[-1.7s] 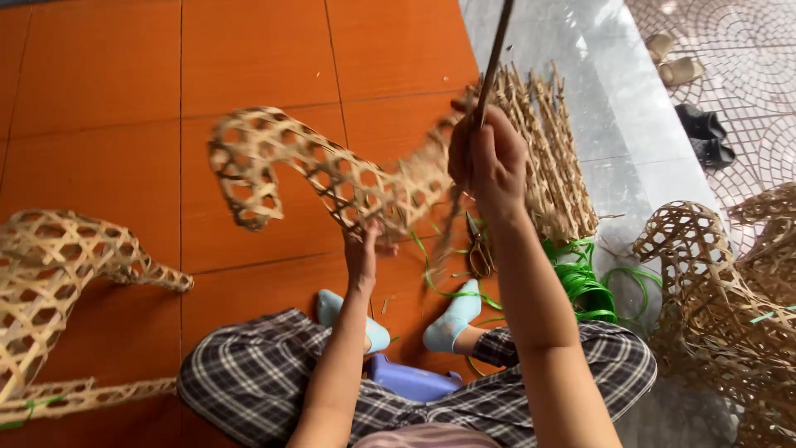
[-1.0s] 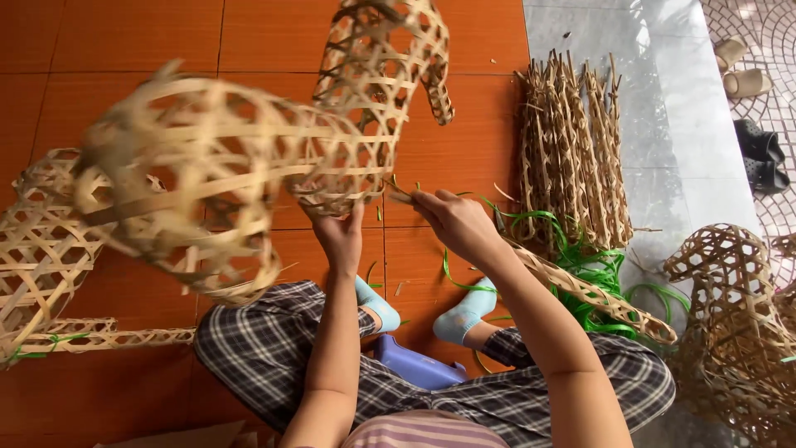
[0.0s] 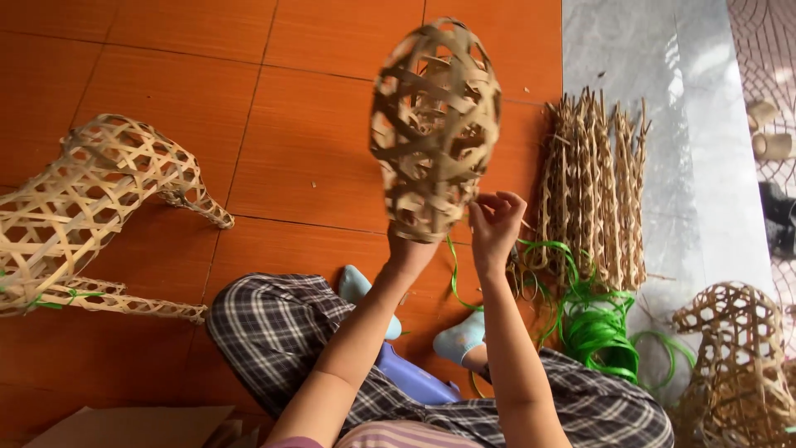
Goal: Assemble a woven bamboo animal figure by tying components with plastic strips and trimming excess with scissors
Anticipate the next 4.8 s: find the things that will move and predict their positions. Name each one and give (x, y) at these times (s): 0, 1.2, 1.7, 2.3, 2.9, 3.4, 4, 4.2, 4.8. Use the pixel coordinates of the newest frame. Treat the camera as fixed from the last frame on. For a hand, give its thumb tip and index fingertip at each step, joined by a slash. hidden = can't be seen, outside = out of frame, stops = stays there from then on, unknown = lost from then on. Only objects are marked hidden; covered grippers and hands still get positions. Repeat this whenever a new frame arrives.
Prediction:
woven bamboo animal body: (434, 131) (516, 108) (504, 112) (444, 115) (435, 131) (400, 134) (418, 170) (405, 166) (411, 136)
woven bamboo leg tube: hidden hidden hidden (500, 289) (502, 292) (495, 289) (455, 242) (458, 238) (454, 218)
left hand: (450, 208)/(427, 193) (486, 181)/(488, 178) (467, 196)/(468, 152) (438, 213)/(403, 175) (434, 212)/(404, 176) (411, 208)/(380, 172) (443, 206)/(415, 182) (444, 204)/(422, 187) (419, 207)/(396, 174)
right hand: (471, 204)/(488, 193) (471, 200)/(505, 170) (464, 200)/(497, 172) (453, 221)/(474, 197) (459, 232)/(451, 231) (438, 214)/(448, 212) (446, 221)/(451, 212) (449, 219)/(451, 207) (447, 224)/(450, 215)

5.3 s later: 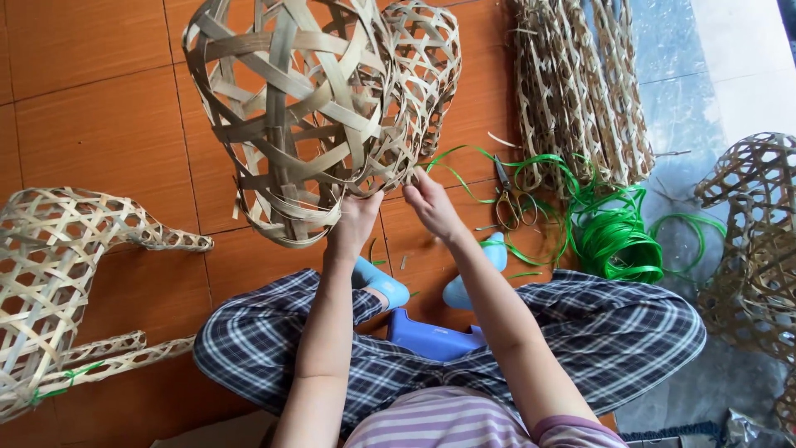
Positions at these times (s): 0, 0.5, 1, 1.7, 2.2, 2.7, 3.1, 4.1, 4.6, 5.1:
woven bamboo animal body: (336, 118) (326, 147) (315, 143) (374, 158) (382, 169) (387, 169) (377, 162) (337, 139) (357, 152) (364, 144)
woven bamboo leg tube: (413, 180) (418, 215) (413, 198) (411, 249) (414, 272) (401, 281) (376, 290) (382, 265) (403, 271) (433, 183)
coil of green plastic strip: (612, 234) (612, 234) (612, 234) (612, 234) (612, 234) (619, 236) (630, 241) (627, 243) (613, 239) (648, 241)
left hand: (364, 183)/(373, 178) (390, 187)/(382, 183) (393, 183)/(364, 169) (343, 187)/(342, 189) (376, 206)/(361, 209) (377, 205)/(366, 207) (352, 198)/(346, 201) (327, 188)/(322, 194) (345, 196)/(337, 202) (378, 197)/(366, 201)
right hand: (404, 183)/(405, 189) (412, 184)/(407, 195) (392, 205)/(415, 166) (389, 250)/(403, 249) (393, 244)/(393, 244) (578, 169)/(572, 162) (587, 176)/(591, 163) (535, 195)/(532, 192) (456, 210)/(454, 204) (501, 186)/(495, 182)

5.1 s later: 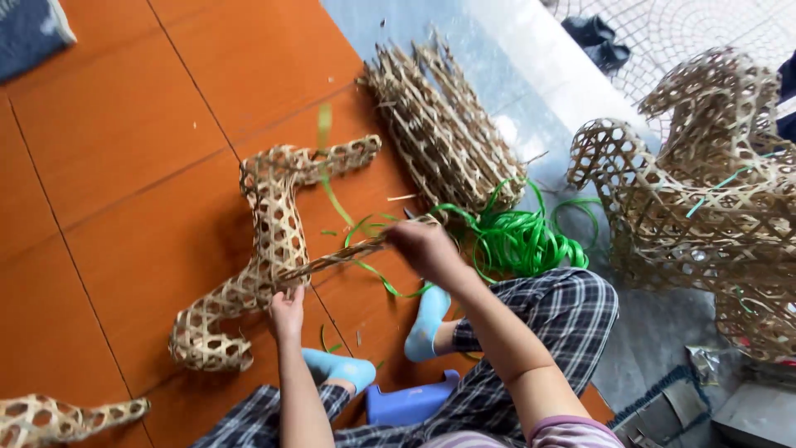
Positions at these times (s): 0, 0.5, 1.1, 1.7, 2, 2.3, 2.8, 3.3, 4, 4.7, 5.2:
woven bamboo animal body: (276, 243) (274, 252) (274, 252) (261, 258) (261, 267) (232, 278) (332, 259) (350, 261) (354, 260) (352, 263) (339, 264)
woven bamboo leg tube: (354, 253) (376, 251) (376, 251) (366, 254) (372, 264) (335, 315) (411, 351) (430, 362) (424, 352) stops
coil of green plastic strip: (522, 240) (523, 247) (491, 253) (476, 257) (465, 254) (445, 268) (490, 252) (507, 248) stops
left hand: (304, 286)/(295, 293) (314, 285)/(319, 279) (382, 314)/(389, 311) (288, 285)/(299, 290) (285, 278)/(297, 291) (248, 293)/(250, 300) (331, 295)/(329, 307) (346, 297)/(344, 311) (350, 317)/(339, 310) (336, 319)/(340, 320) (317, 301)/(323, 307)
right hand: (391, 241)/(384, 240) (392, 289)/(385, 292) (371, 290)/(369, 290) (410, 241)/(415, 238) (406, 277)/(406, 275) (432, 252)/(433, 257) (366, 298)/(366, 292) (355, 303)/(353, 305) (349, 302)/(345, 307) (353, 301)/(351, 304) (360, 313)/(357, 306)

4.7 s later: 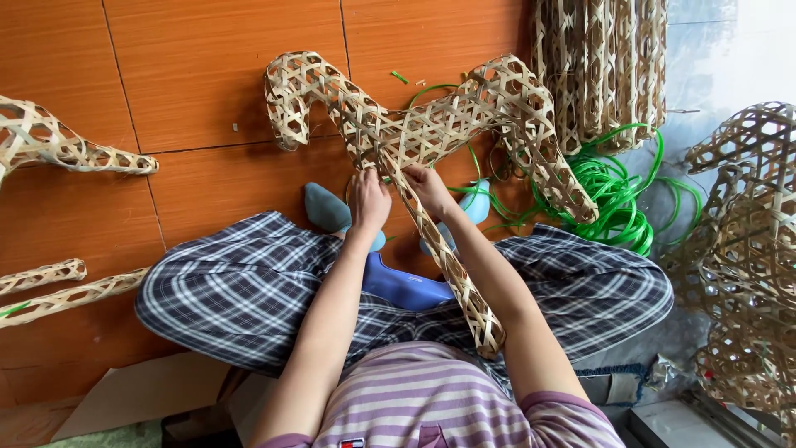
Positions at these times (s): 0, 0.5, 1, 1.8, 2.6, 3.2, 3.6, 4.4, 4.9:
woven bamboo animal body: (423, 131) (414, 128) (404, 124) (424, 122) (439, 138) (453, 137) stops
coil of green plastic strip: (603, 202) (600, 205) (592, 198) (608, 206) (634, 217) (642, 222) (643, 219) (657, 225) (645, 221)
left hand: (376, 180)/(378, 183) (371, 155)/(374, 165) (395, 162)/(393, 163) (389, 169)/(386, 164) (374, 172)/(377, 171) (382, 158)/(393, 162) (381, 170)/(386, 166) (394, 179)/(401, 177) (390, 163)/(387, 154)
right hand: (401, 171)/(397, 172) (403, 187)/(402, 178) (406, 170)/(412, 178) (393, 181)/(397, 178) (388, 168)/(387, 152) (397, 154)/(391, 164) (394, 174)/(397, 168) (400, 167)/(381, 145) (397, 185)/(396, 174)

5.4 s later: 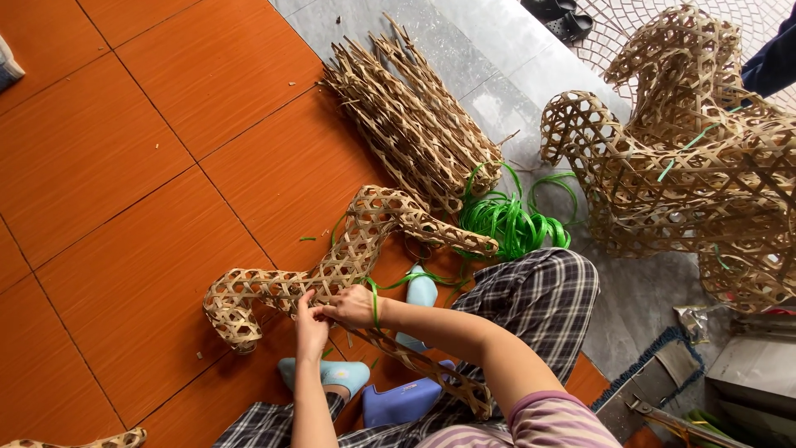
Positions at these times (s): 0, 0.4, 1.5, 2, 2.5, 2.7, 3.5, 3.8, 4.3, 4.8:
coil of green plastic strip: (510, 224) (511, 222) (490, 227) (504, 224) stops
metal scissors: (418, 246) (418, 246) (418, 246) (418, 246) (411, 260) (407, 266) (395, 289) (388, 298) (396, 283) (412, 272)
short green plastic tie: hidden hidden hidden hidden hidden hidden (338, 274) (331, 267) (336, 264) (324, 265)
left hand: (329, 318)/(309, 293) (323, 312)/(318, 303) (336, 308)/(329, 301) (334, 305)/(329, 304) (328, 302)/(327, 299) (333, 301)/(330, 298) (328, 297)/(326, 302) (326, 298)/(325, 301) (327, 297)/(327, 301) (319, 298)/(322, 298)
right hand: (331, 314)/(329, 312) (328, 306)/(326, 308) (351, 286)/(338, 274) (408, 284)/(411, 285) (420, 244)/(418, 233) (423, 246)/(418, 234) (416, 304)/(403, 279) (406, 298)/(388, 286) (408, 306)/(397, 281) (424, 303)/(407, 267)

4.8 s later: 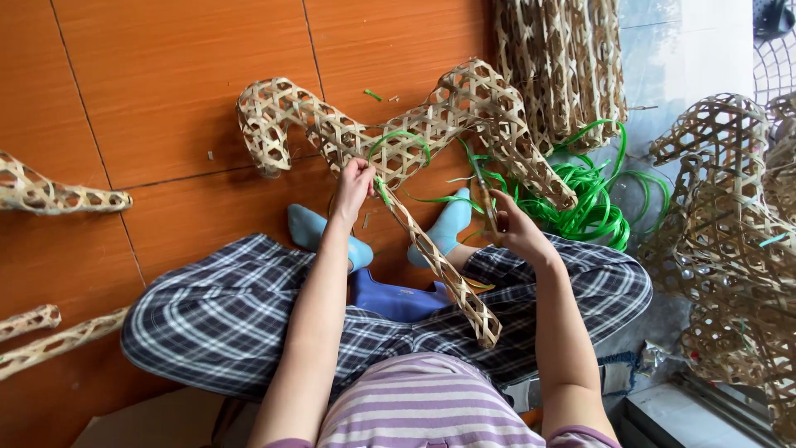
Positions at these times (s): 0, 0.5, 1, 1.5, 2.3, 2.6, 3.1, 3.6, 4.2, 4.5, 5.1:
woven bamboo animal body: (400, 139) (404, 142) (399, 144) (410, 141) (408, 144) (409, 145) (410, 141) (403, 130) outside (333, 24) (328, 21)
woven bamboo leg tube: (435, 261) (433, 264) (434, 264) (444, 273) (426, 249) (431, 255) (420, 237) (421, 232) (325, 184) (343, 192) (346, 196)
metal scissors: (488, 199) (483, 203) (439, 219) (414, 197) (437, 193) (427, 203) (449, 188) (426, 192) (416, 198) (427, 213) (427, 213)
short green plastic tie: (396, 137) (392, 135) (394, 154) (415, 156) (414, 182) (401, 183) (382, 183) (384, 180) (320, 131) (367, 145) (339, 90)
left hand: (374, 170)/(375, 170) (371, 163)/(369, 161) (374, 161)/(373, 160) (394, 163)/(395, 167) (406, 180)/(405, 190) (413, 204)/(423, 208) (350, 159)/(349, 156) (348, 147)/(345, 150) (296, 102)/(280, 105) (326, 118)/(317, 125) (305, 127)/(293, 126)
right hand: (484, 237)/(486, 191) (475, 207)/(479, 202) (433, 242)/(446, 213) (405, 215)/(411, 202) (431, 197)/(444, 208) (422, 192)/(424, 202) (445, 184)/(448, 192) (438, 199)/(436, 203) (415, 186)/(403, 171) (398, 156)/(395, 147) (347, 114)/(339, 97)

